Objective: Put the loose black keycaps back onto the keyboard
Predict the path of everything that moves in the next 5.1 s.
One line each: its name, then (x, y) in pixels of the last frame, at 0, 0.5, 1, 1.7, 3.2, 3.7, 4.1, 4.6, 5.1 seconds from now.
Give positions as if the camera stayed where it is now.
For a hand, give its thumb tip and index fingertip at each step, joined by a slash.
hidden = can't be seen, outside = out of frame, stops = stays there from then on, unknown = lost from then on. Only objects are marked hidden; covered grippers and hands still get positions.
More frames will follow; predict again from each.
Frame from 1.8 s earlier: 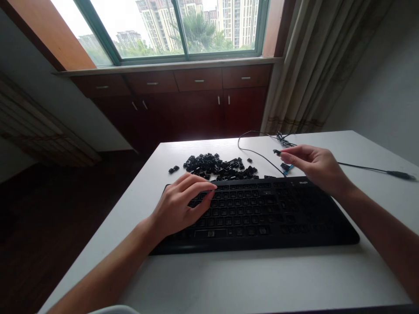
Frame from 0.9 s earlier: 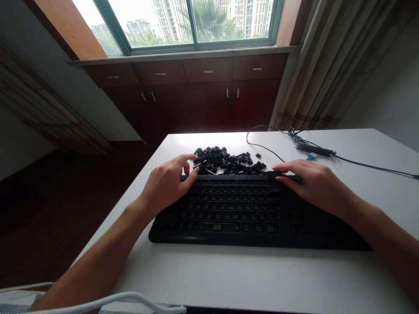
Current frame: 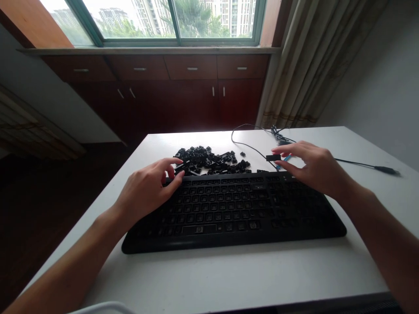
long black keycap: (273, 158) (272, 161) (270, 165) (247, 223) (274, 168) (268, 169) (267, 168) stops
left hand: (183, 175)/(182, 163) (184, 175)/(183, 163) (185, 176)/(184, 164) (184, 177)/(184, 168) (186, 177)/(184, 171) (186, 176)/(184, 171) (186, 177)/(184, 173) (185, 177)/(185, 173) (189, 179)/(188, 171)
right hand: (281, 163)/(272, 152) (280, 165)/(270, 159) (278, 170)/(268, 162) (259, 228)/(254, 228) (280, 173)/(273, 168) (277, 174)/(270, 169) (277, 173)/(268, 165) (272, 171)/(264, 164) (274, 172)/(267, 159)

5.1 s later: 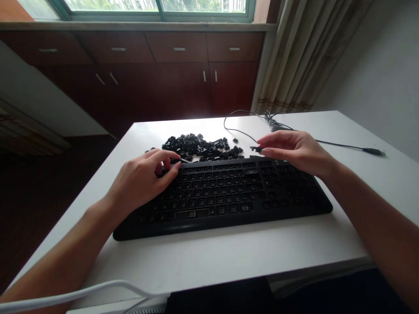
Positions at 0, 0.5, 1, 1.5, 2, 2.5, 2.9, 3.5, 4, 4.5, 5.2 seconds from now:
long black keycap: (257, 149) (255, 159) (281, 161) (304, 191) (303, 191) (302, 197) (304, 199) (300, 197) (300, 199) hidden hidden
left hand: (179, 166)/(179, 159) (180, 168)/(180, 160) (186, 175)/(190, 166) (188, 175)/(191, 168) (187, 175)/(190, 170) (188, 175)/(190, 171) (188, 176)/(189, 171) (188, 175)/(190, 171) (188, 175)/(190, 171) (185, 170)/(188, 164) (146, 163)/(131, 177)
right hand: (266, 156)/(258, 144) (261, 168)/(252, 156) (293, 172)/(288, 167) (311, 201)/(310, 195) (310, 202)/(304, 195) (312, 207)/(304, 200) (316, 210)/(307, 207) (314, 207)/(304, 202) (311, 212)/(301, 205) (311, 215)/(302, 206) unknown

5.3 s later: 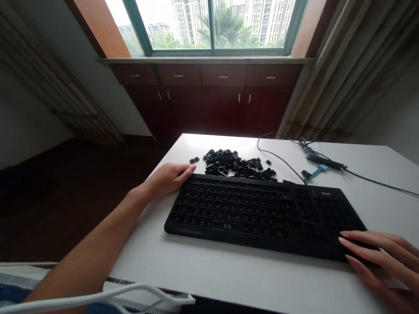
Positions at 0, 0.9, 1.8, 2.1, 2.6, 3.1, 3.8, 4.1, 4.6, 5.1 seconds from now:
small black keycap: (196, 160) (196, 160) (196, 160) (194, 161) (199, 154) (224, 182) (244, 195) (247, 198) (247, 201) (245, 203)
left hand: (194, 171)/(181, 180) (195, 170)/(184, 180) (193, 163)/(190, 162) (197, 162)/(198, 160) (196, 156)/(197, 153) (220, 180)/(226, 182) (221, 188)/(223, 181) (195, 167)/(198, 164) (195, 167)/(199, 165) (209, 229)/(210, 204)
right hand: (357, 259)/(346, 247) (262, 162)/(253, 159) (278, 174)/(274, 171) (283, 179)/(278, 175) (274, 186)/(268, 181) (254, 203)/(245, 184) (254, 204)/(245, 199) (255, 205)/(249, 199) (255, 207)/(247, 201) (253, 212)/(244, 205)

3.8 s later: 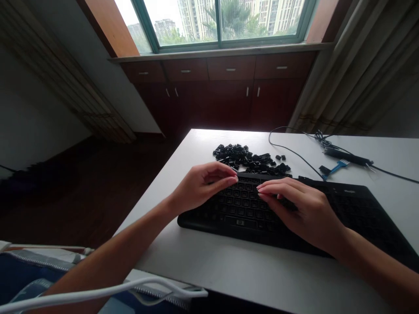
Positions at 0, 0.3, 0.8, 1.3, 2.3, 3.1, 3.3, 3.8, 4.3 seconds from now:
small black keycap: (258, 189) (261, 193) (260, 196) (259, 199) (257, 201) stops
left hand: (235, 182)/(236, 175) (206, 161)/(209, 158) (206, 160)/(210, 158) (222, 223)/(223, 199) (219, 220)/(223, 201) (224, 229)/(229, 205) (228, 236)/(234, 208) (225, 226)/(224, 204) (230, 238)/(235, 212)
right hand: (270, 199)/(261, 194) (271, 200)/(264, 194) (270, 202)/(262, 195) (269, 207)/(260, 200) (267, 208)/(257, 203) (265, 205)/(255, 202) (264, 205)/(255, 200) stops

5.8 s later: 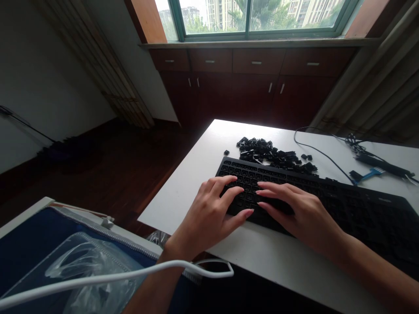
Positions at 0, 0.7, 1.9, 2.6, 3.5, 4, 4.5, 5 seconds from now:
small black keycap: (227, 153) (227, 153) (223, 147) (280, 159) (288, 173) (290, 177) (288, 173) (289, 176)
left hand: (247, 211)/(244, 189) (251, 219)/(256, 194) (232, 151)/(228, 151) (281, 158)/(279, 156) (289, 175)/(289, 172) (290, 179)/(290, 173) (288, 178)/(285, 170) (290, 189)/(291, 176)
right hand: (267, 206)/(259, 188) (265, 211)/(256, 205) (268, 218)/(253, 206) (289, 186)/(294, 165) (292, 185)/(291, 169) (291, 184)/(295, 176) (296, 184)/(292, 166) (298, 184)/(294, 171)

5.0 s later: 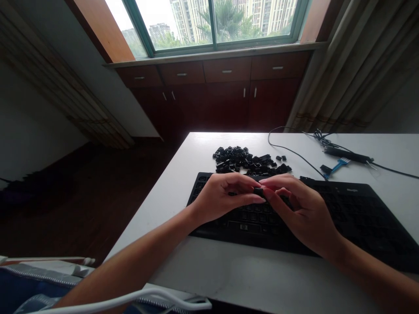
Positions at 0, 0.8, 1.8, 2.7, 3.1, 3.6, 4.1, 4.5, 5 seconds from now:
small black keycap: (259, 188) (259, 185) (263, 187) (263, 192) (256, 197) (249, 205) (247, 207) stops
left hand: (260, 204)/(261, 188) (257, 195)/(263, 179) (257, 190)/(261, 182) (201, 138)/(207, 141) (186, 138)/(193, 145) (188, 140)/(195, 148) (211, 151)/(209, 165) (215, 159)/(203, 172) (214, 159)/(203, 171)
right hand: (268, 196)/(261, 184) (266, 198)/(263, 185) (263, 197)/(265, 185) (265, 204)/(271, 193) (260, 208)/(260, 197) (257, 214)/(256, 210) (256, 219)/(250, 217) (256, 217)/(246, 205) (256, 217)/(245, 210)

